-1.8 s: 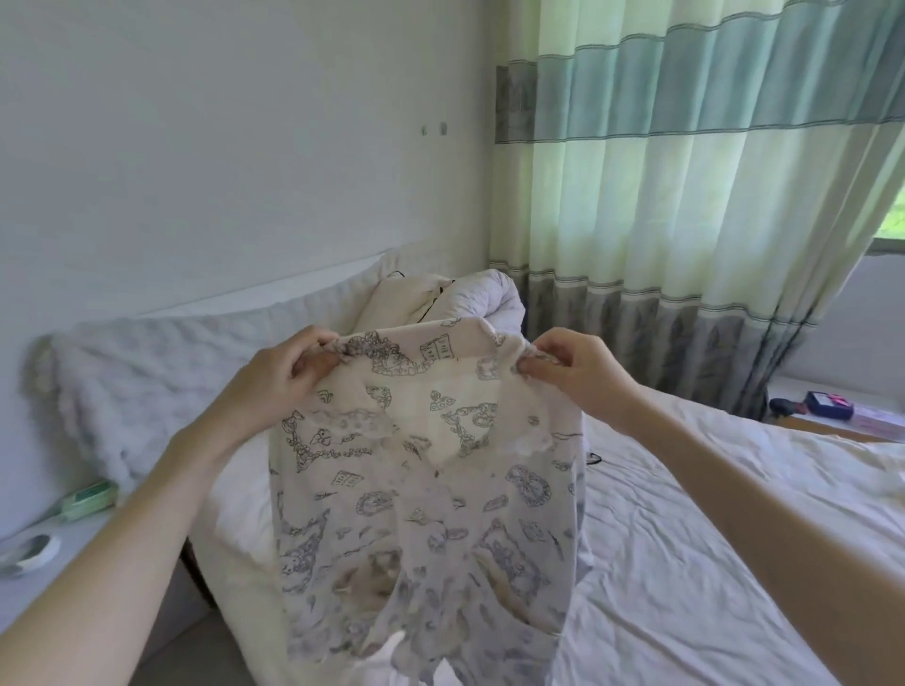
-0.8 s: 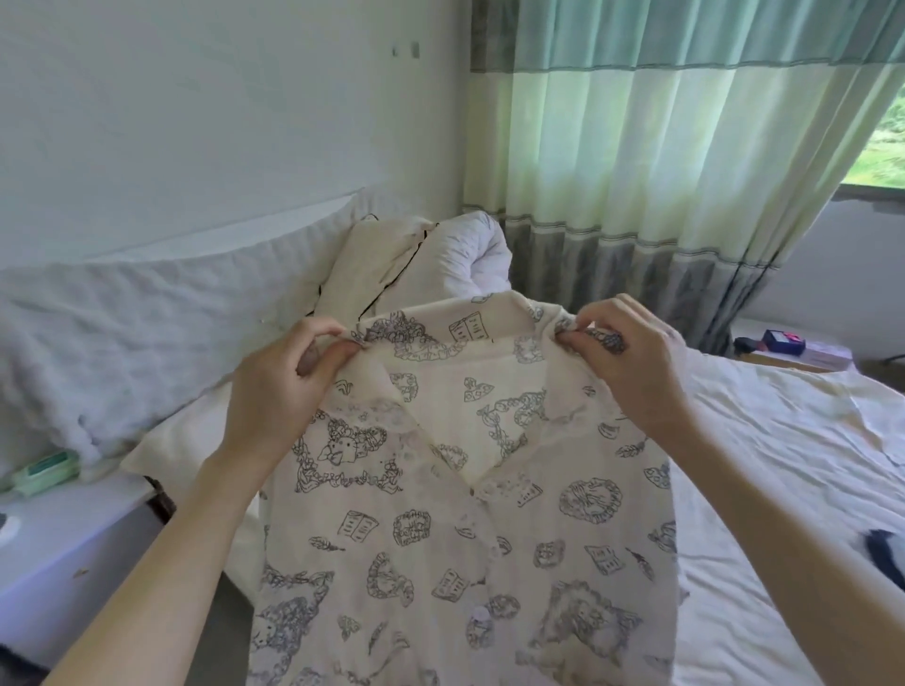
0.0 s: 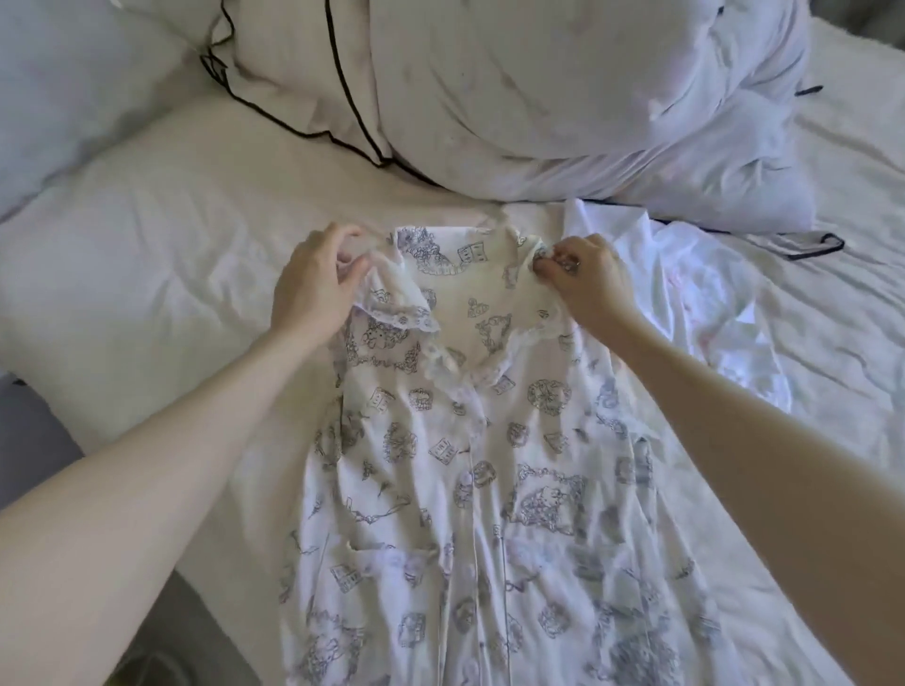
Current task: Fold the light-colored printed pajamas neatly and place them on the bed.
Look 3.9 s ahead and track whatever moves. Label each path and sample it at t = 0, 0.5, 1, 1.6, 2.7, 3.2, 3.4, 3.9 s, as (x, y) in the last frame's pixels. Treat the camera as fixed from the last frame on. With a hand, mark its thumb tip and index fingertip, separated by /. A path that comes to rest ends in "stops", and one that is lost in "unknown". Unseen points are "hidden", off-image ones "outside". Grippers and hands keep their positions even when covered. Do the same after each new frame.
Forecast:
cream printed pajama shirt: (481, 488) (478, 494) (474, 507) (451, 510) (392, 481) (443, 483) (448, 485) (459, 519)
left hand: (369, 252)/(360, 231) (290, 481)/(300, 473) (298, 548)/(315, 534) (273, 550)/(277, 550) outside (228, 518)/(234, 516) (305, 608)/(291, 598) outside
right hand: (538, 257)/(550, 255) (431, 485)/(432, 443) (419, 558)/(431, 509) (418, 553)/(428, 506) (253, 504)/(281, 447) (363, 613)/(366, 564) (427, 676)/(431, 625) outside

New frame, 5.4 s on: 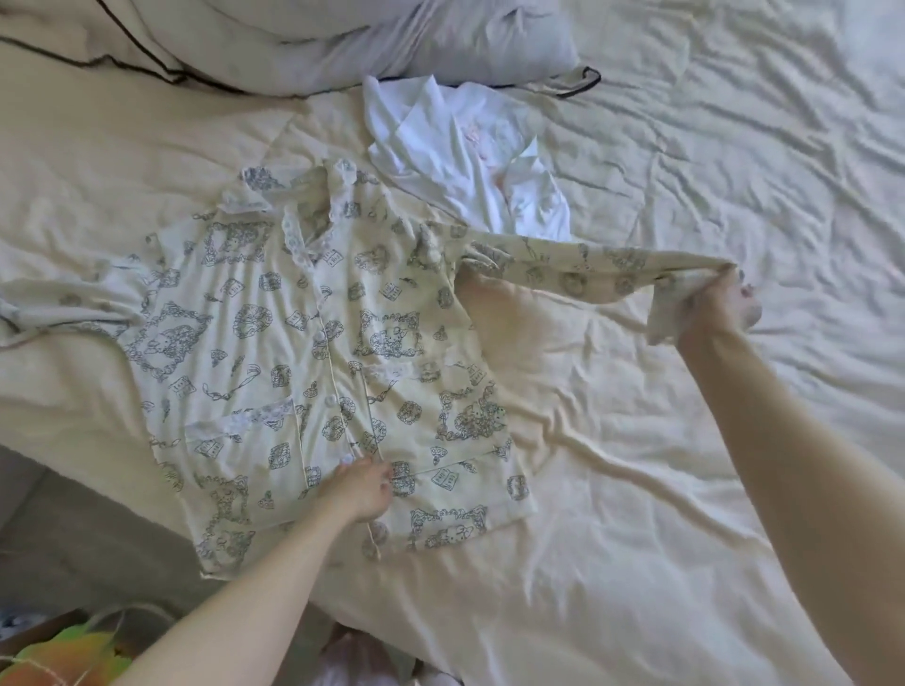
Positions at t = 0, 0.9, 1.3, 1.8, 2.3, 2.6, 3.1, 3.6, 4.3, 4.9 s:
cream printed pajama shirt: (325, 361) (309, 371) (302, 366) (313, 354) (317, 332) (324, 327) (327, 318) (321, 339) (296, 341) (276, 339)
left hand: (389, 478)/(397, 458) (340, 284)/(349, 276) (232, 406)/(242, 413) (370, 259)/(380, 245) (349, 242)/(353, 244) (401, 207)/(396, 212) (409, 185)/(418, 187) (336, 301)/(332, 291) (247, 376)/(249, 388) (208, 402)/(210, 400)
right hand: (729, 267)/(718, 268) (480, 319)/(456, 337) (414, 354)/(405, 365) (439, 298)/(429, 323) (475, 295)/(460, 290) (460, 270)/(449, 277) (461, 256)/(451, 259) (385, 317)/(395, 327) (329, 398)/(329, 403) (266, 450)/(271, 457)

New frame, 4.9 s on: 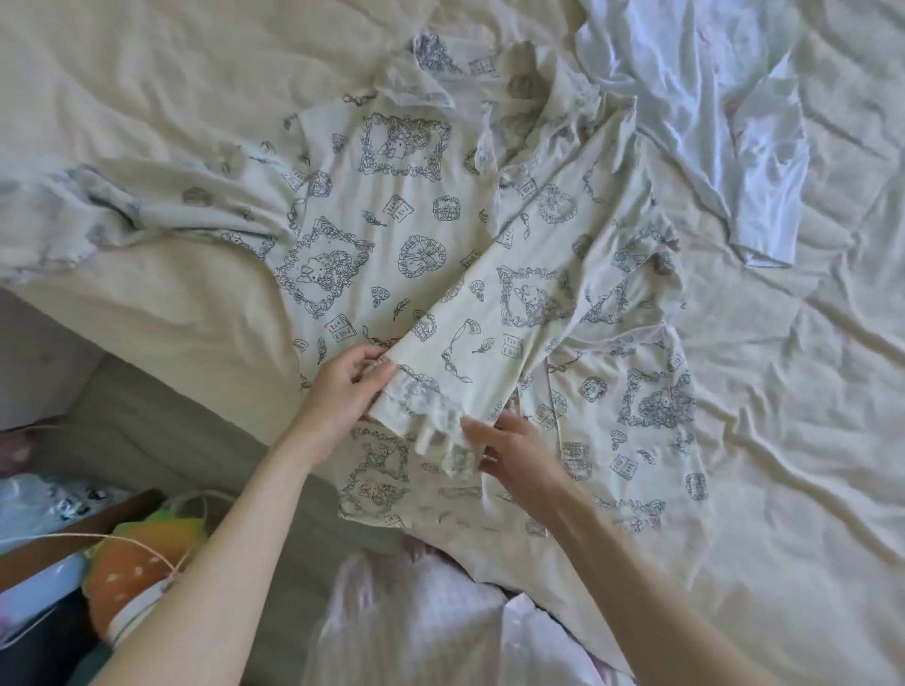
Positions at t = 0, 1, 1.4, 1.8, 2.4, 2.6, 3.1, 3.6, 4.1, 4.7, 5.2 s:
cream printed pajama shirt: (481, 297) (482, 286) (471, 267) (482, 281) (489, 295) (496, 290) (499, 297) (479, 289) (454, 279) (468, 279) (486, 305)
left hand: (393, 361)/(396, 359) (159, 187)/(151, 188) (313, 264)/(313, 262) (230, 208)/(226, 213) (554, 439)/(587, 422) (571, 459)/(615, 439) (431, 359)/(437, 344) (332, 268)/(324, 255) (298, 258)/(298, 262) (300, 262)/(294, 263) (369, 486)/(363, 480)
right hand: (458, 425)/(462, 433) (382, 342)/(377, 290) (452, 291)/(466, 253) (457, 295)/(457, 271) (599, 365)/(593, 371) (638, 367)/(635, 365) (614, 301)/(621, 292) (356, 134)/(366, 157) (326, 104)/(332, 107) (452, 309)/(446, 271) (609, 447)/(612, 405)

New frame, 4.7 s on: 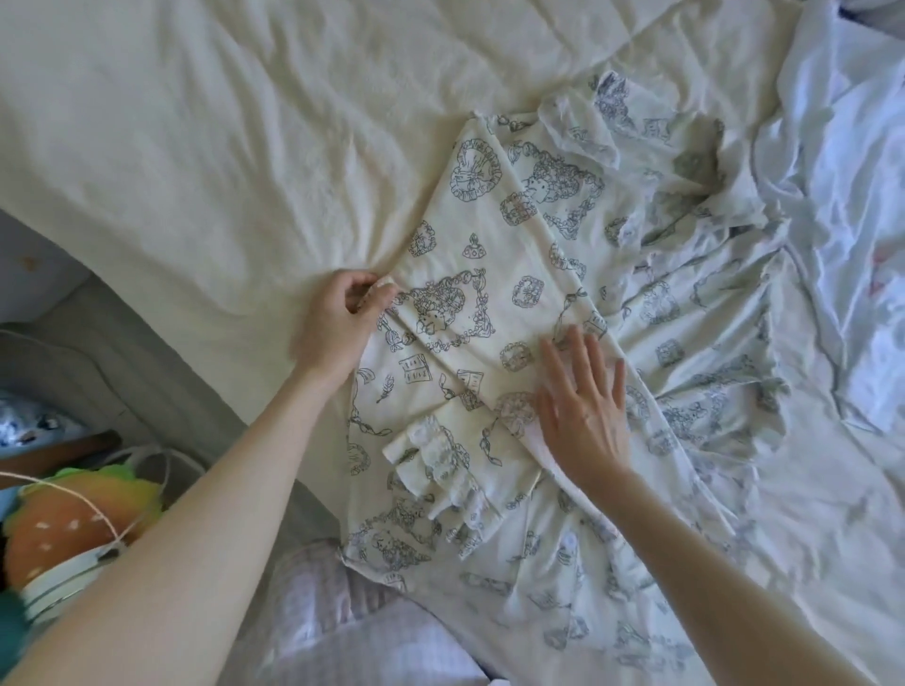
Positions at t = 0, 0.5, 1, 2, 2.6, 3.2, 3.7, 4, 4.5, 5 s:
cream printed pajama shirt: (573, 361) (566, 380) (568, 429) (604, 485) (646, 642) (627, 437) (616, 339) (607, 335) (604, 328) (602, 329)
left hand: (391, 283)/(381, 279) (386, 543)/(379, 531) (305, 633)/(321, 617) outside outside (338, 366)/(362, 354) (384, 111)/(411, 127) (478, 240)/(463, 201) (485, 328)/(495, 273) (367, 426)/(350, 397)
right hand: (542, 385)/(546, 339) (658, 577)/(671, 531) (729, 634)/(719, 631) outside outside outside/(890, 459) outside/(896, 277) (775, 315)/(783, 291) (731, 375)/(739, 336) (749, 481)/(758, 447)

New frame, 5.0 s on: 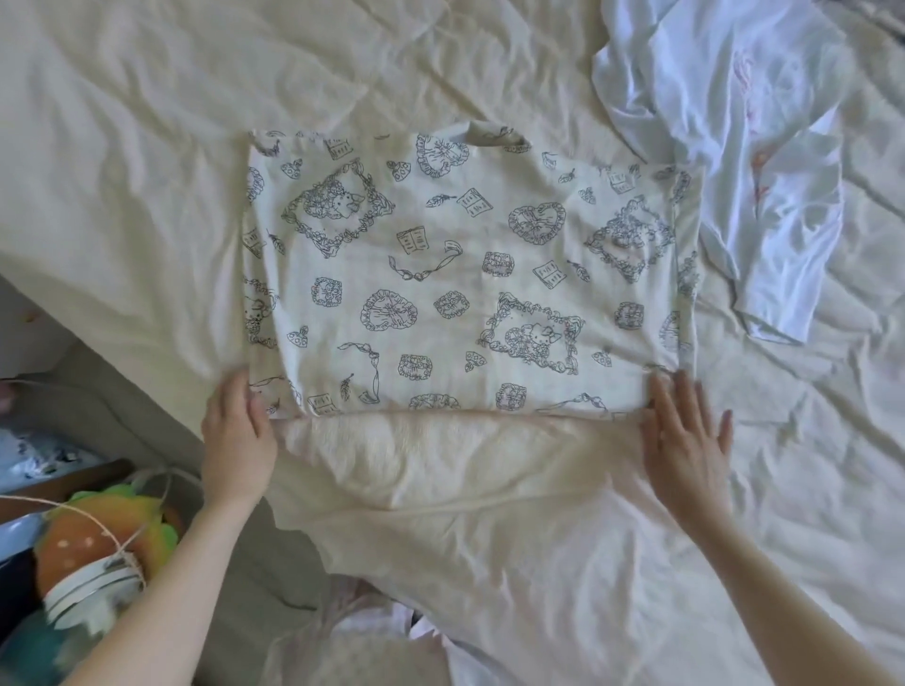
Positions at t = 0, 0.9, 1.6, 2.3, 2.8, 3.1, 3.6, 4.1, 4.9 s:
cream printed pajama shirt: (470, 280) (466, 280) (606, 298) (607, 293) (604, 297) (605, 297) (596, 433) (595, 387) (572, 342)
left hand: (254, 399)/(244, 377) (237, 389)/(246, 385) (573, 298)/(565, 294) (506, 402)/(550, 357) (506, 401)/(538, 353) (483, 398)/(519, 361) (502, 531)/(534, 501) (504, 354)/(498, 321) (551, 381)/(561, 324)
right hand: (647, 409)/(660, 375) (595, 374)/(621, 335) (656, 356)/(618, 354) (717, 340)/(735, 362) (679, 388)/(670, 402) (657, 411)/(663, 393) (697, 529)/(705, 542) (747, 346)/(740, 357) (583, 339)/(602, 289)

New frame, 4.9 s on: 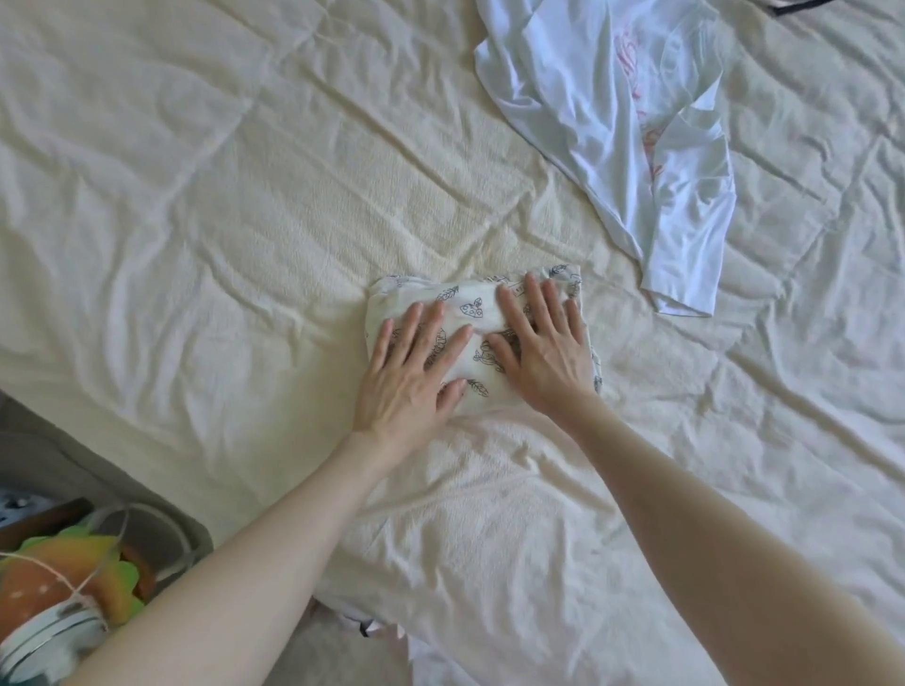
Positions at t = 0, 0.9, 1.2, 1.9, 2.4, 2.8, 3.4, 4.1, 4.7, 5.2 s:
cream printed pajama shirt: (481, 337) (480, 350) (477, 422) outside outside outside outside outside outside outside
left hand: (461, 378)/(463, 320) (402, 323)/(384, 324) (385, 367)/(370, 356) outside outside outside outside outside outside outside/(848, 662)
right hand: (492, 332)/(506, 281) (557, 329)/(560, 346) (571, 405)/(569, 406) outside outside outside outside outside outside outside

